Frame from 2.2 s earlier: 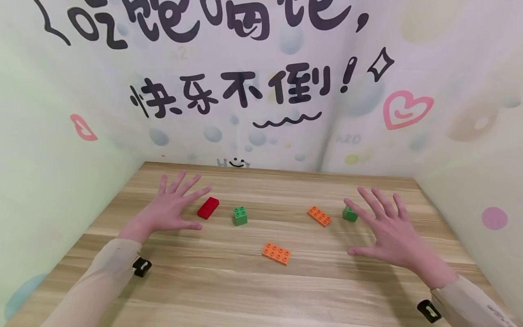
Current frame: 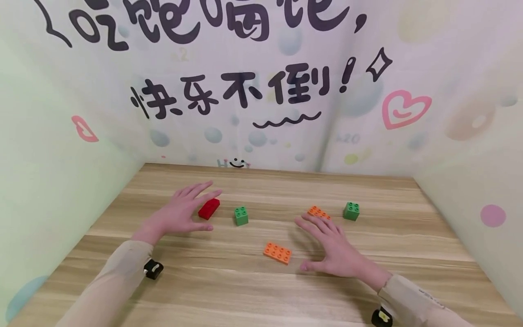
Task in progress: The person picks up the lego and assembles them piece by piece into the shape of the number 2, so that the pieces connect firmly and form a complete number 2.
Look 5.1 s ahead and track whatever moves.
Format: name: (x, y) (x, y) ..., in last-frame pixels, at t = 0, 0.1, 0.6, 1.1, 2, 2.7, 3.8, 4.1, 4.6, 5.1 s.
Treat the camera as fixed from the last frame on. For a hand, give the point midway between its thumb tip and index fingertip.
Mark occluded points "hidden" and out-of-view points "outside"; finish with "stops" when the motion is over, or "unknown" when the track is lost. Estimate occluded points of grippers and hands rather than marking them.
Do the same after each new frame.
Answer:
flat orange lego plate: (277, 253) (277, 253) (277, 253) (277, 253) (277, 253) (277, 250) (277, 251) (279, 246) (279, 241) (279, 241)
left hand: (216, 209) (218, 209) (225, 211) (230, 211) (239, 211) (242, 214) unknown
right hand: (296, 242) (295, 244) (288, 250) (284, 253) (281, 255) (283, 252) (285, 251) (287, 247) (288, 243) (287, 242)

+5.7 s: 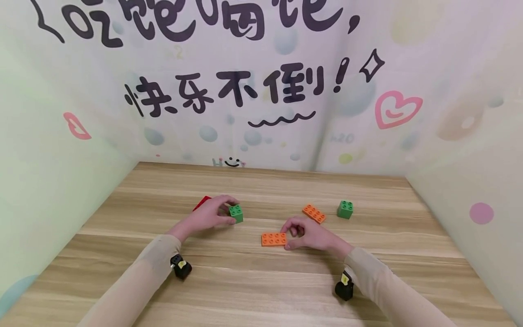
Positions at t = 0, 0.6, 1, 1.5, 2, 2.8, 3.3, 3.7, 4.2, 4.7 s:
green square lego brick: (236, 213) (236, 214) (237, 215) (240, 215) (246, 216) (253, 217) (258, 221) (263, 225) (266, 228) (266, 230)
left hand: (236, 212) (236, 214) (237, 214) (240, 213) (245, 214) (253, 216) (259, 220) (263, 223) stops

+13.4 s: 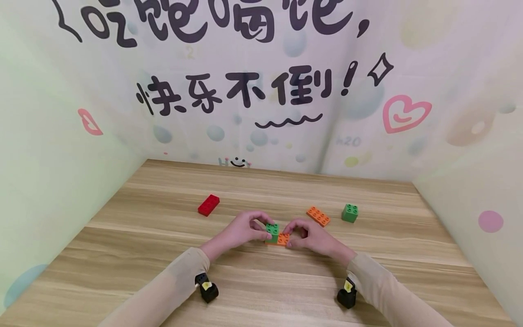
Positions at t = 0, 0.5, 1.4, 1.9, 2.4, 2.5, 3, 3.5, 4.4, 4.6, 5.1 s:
left hand: (272, 230) (272, 230) (257, 215) (237, 201) (221, 196) (217, 195) (210, 198) (209, 202) stops

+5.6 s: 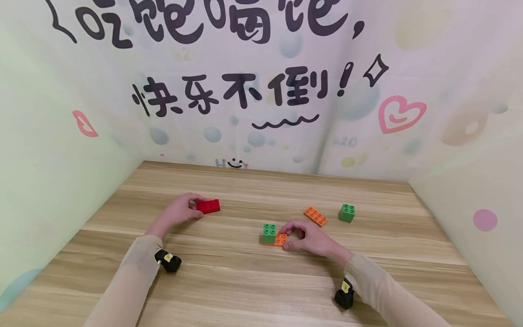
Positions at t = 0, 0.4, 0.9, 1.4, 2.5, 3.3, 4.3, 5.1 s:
red rectangular lego brick: (208, 207) (211, 207) (223, 204) (238, 205) (259, 210) (269, 213) (274, 221) (277, 226)
left hand: (205, 207) (208, 207) (218, 206) (234, 205) (254, 211) (264, 214) (268, 221) (269, 227)

